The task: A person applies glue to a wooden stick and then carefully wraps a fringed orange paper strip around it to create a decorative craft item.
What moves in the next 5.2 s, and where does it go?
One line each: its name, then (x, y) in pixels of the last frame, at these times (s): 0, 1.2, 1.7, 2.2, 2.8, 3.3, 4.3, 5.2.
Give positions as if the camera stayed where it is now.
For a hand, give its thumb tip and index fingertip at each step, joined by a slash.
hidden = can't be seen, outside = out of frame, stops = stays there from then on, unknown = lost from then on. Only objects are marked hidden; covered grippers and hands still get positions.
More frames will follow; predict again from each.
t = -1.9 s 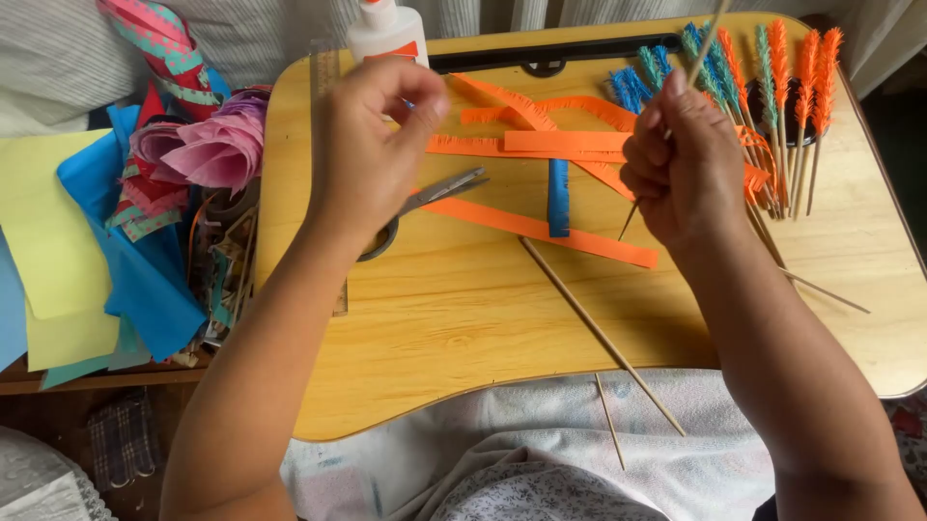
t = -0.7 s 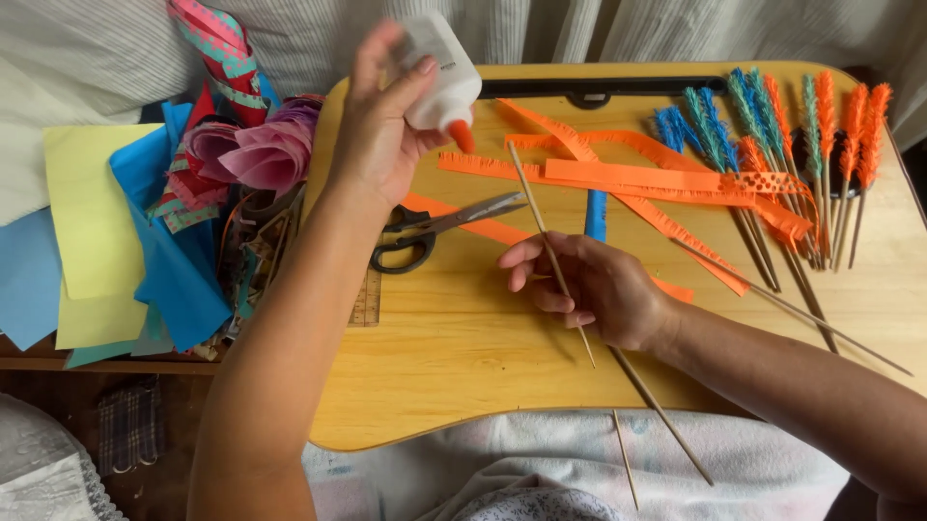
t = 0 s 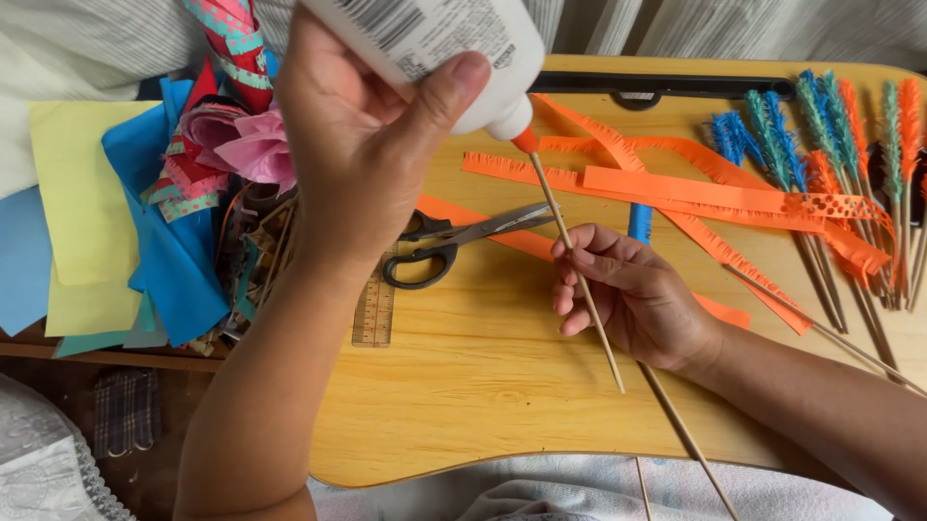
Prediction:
white glue bottle: (442, 43) hidden (480, 93) (467, 80) (444, 67) (443, 57) (455, 70) (502, 102)
wooden skewer: (577, 269) (573, 297) (573, 295) (572, 297) (569, 288) (573, 282) (580, 259) (582, 286)
right hand: (579, 255)/(559, 254) (574, 275)/(550, 268) (574, 274)/(550, 267) (573, 275)/(550, 268) (574, 274)/(545, 270) (576, 269)/(547, 263) (583, 251)/(554, 239) (581, 251)/(557, 245)

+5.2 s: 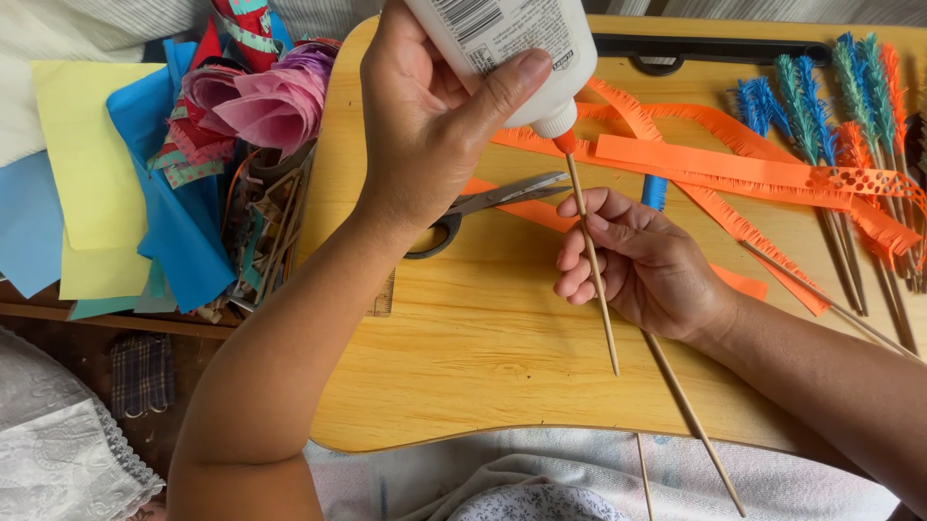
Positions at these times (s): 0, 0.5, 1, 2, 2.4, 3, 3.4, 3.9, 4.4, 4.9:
white glue bottle: (510, 43) (479, 21) (497, 41) outside outside (473, 37) stops
wooden skewer: (591, 258) (587, 243) (589, 236) (590, 238) (586, 240) (621, 209) (659, 146) (637, 116) (629, 129) (569, 91)
plain orange paper strip: (702, 164) (702, 164) (702, 164) (702, 164) (702, 164) (702, 164) (702, 164) (760, 141) (768, 109) (768, 109)
left hand: (538, 62)/(480, 16) (509, 33)/outside (461, 19)/(478, 3) (497, 65)/(497, 52) (487, 57)/(485, 47) (550, 104)/(536, 118) (640, 205)/(621, 231) (614, 190)/(592, 214) (615, 188)/(596, 213) (572, 127)/(566, 159)
right hand: (591, 222)/(566, 215) (590, 224)/(565, 219) (593, 224)/(565, 217) (590, 226)/(571, 218) (587, 231)/(569, 224) (619, 205)/(622, 196) (682, 136)/(681, 123) (710, 185)/(715, 149) (747, 96)/(758, 89) (693, 191)/(692, 184)

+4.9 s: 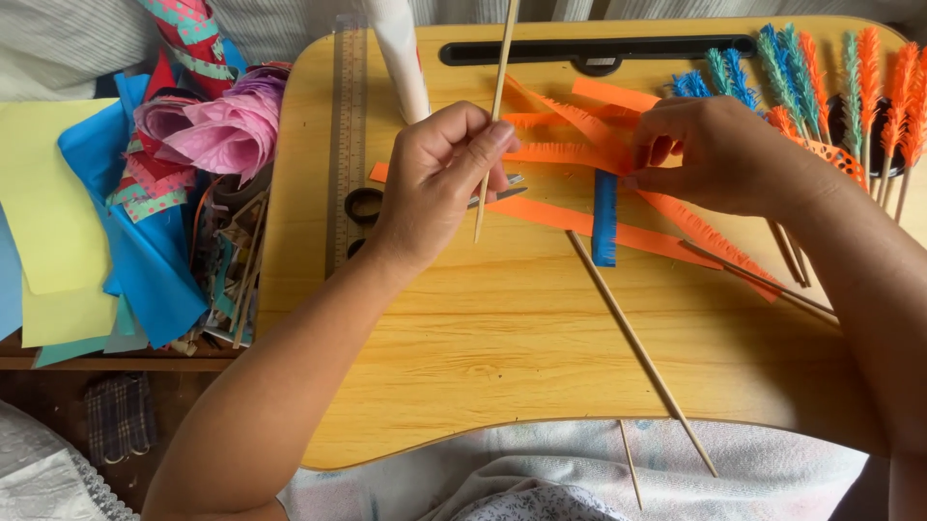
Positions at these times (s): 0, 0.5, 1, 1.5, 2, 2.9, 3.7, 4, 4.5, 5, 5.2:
wooden skewer: (498, 95) (505, 97) (499, 84) (493, 67) (455, 69) (508, 21) (510, 34) stops
fringed orange paper strip: (597, 156) (579, 165) (678, 97) (707, 60) (659, 76) (786, 51) outside (679, 17) (699, 13) (707, 97) (659, 110)
fringed orange paper strip: (655, 198) (655, 198) (711, 165) (665, 167) (632, 177) (602, 106) stops
left hand: (506, 130)/(507, 159) (512, 131)/(509, 163) (495, 122)/(521, 147) (482, 121)/(511, 138) (442, 108)/(466, 82) (481, 87)/(503, 78) (677, 121)/outside (585, 38)/outside (522, 79)/(528, 70) (555, 118)/(564, 102) (543, 123)/(542, 109)
right hand: (639, 181)/(638, 174) (583, 200)/(558, 178) (663, 102)/(652, 65) (725, 33)/(759, 20) (637, 120)/(649, 50) (787, 5)/outside (885, 59)/(855, 32) (707, 148)/outside (805, 17)/(747, 7) (679, 73)/(613, 78) (693, 97)/(614, 82)

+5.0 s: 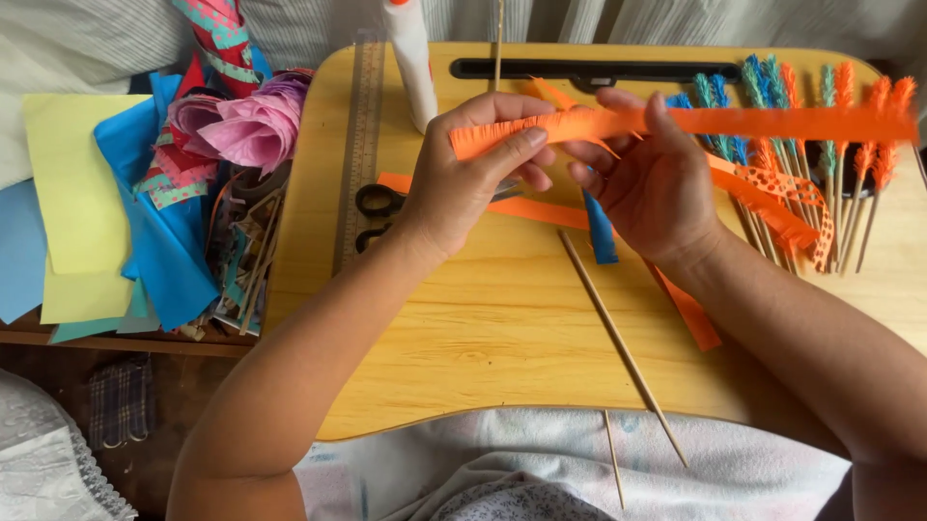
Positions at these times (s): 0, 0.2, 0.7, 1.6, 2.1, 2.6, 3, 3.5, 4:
fringed orange paper strip: (681, 122) (638, 131) (664, 141) (670, 146) (674, 155) (677, 156) (677, 162) (673, 153) (671, 156)
left hand: (544, 133)/(554, 120) (535, 137)/(535, 125) (547, 155)/(550, 132) (555, 173)/(555, 140) (562, 181)/(569, 158) (550, 168)/(557, 138) (546, 165)/(554, 148) (556, 172)/(557, 142) (547, 175)/(552, 149)
right hand: (659, 100)/(602, 102) (667, 121)/(602, 105) (606, 166)/(599, 152) (587, 177)/(585, 149) (574, 179)/(576, 159) (587, 170)/(584, 145) (590, 171)/(583, 154) (590, 171)/(581, 160) (600, 168)/(593, 164)

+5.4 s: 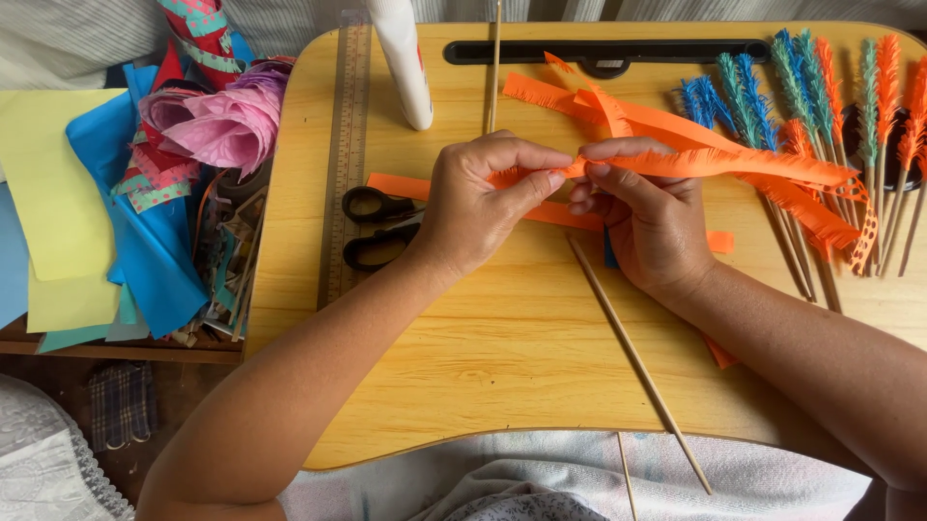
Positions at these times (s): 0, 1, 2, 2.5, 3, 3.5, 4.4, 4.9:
fringed orange paper strip: (681, 164) (665, 159) (648, 167) (623, 174) (617, 165) (598, 175) (584, 167) (584, 176)
left hand: (565, 175)/(569, 156) (557, 181)/(564, 161) (541, 179)/(553, 168) (549, 180)/(566, 173) (544, 176)/(557, 171) (549, 183)/(560, 176) (540, 182)/(549, 179) (544, 189)/(557, 183)
right hand: (593, 166)/(590, 151) (583, 173)/(583, 149) (574, 173)/(579, 151) (575, 179)/(577, 165) (578, 173)/(578, 151) (576, 176)/(575, 162) (568, 179)/(567, 155) (565, 184)/(566, 166)

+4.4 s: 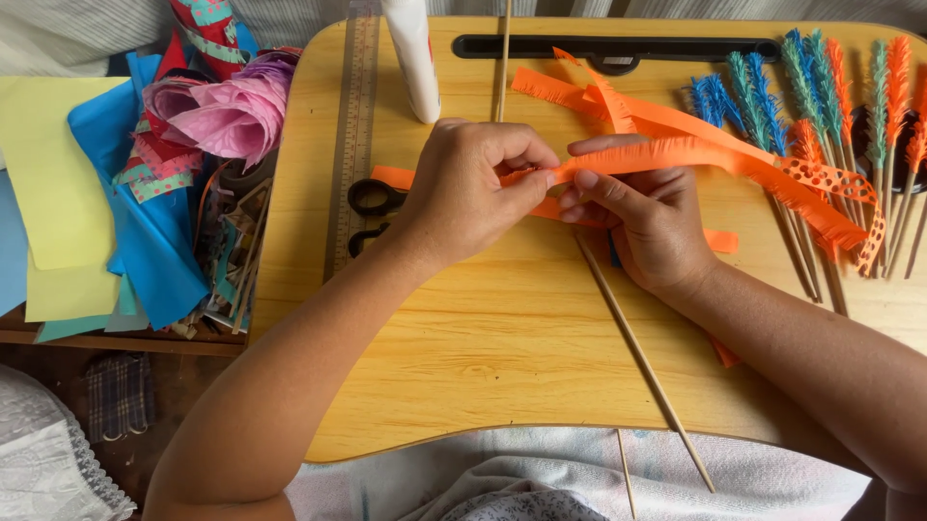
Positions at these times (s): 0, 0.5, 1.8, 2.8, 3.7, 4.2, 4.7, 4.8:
fringed orange paper strip: (594, 164) (594, 172) (589, 175) (562, 171) (544, 171) (541, 177) (531, 173) (525, 175)
left hand: (550, 177)/(559, 174) (554, 185)/(567, 179) (555, 172)/(567, 172) (552, 169)/(561, 163) (541, 167)/(540, 170) (549, 173)/(560, 177) (548, 167)/(556, 170) (553, 171)/(547, 176)
right hand: (577, 175)/(576, 151) (574, 180)/(575, 162) (572, 176)/(582, 165) (575, 177)/(583, 157) (576, 180)/(582, 154) (574, 183)/(577, 179) (576, 181)/(583, 156) (578, 178)/(583, 155)

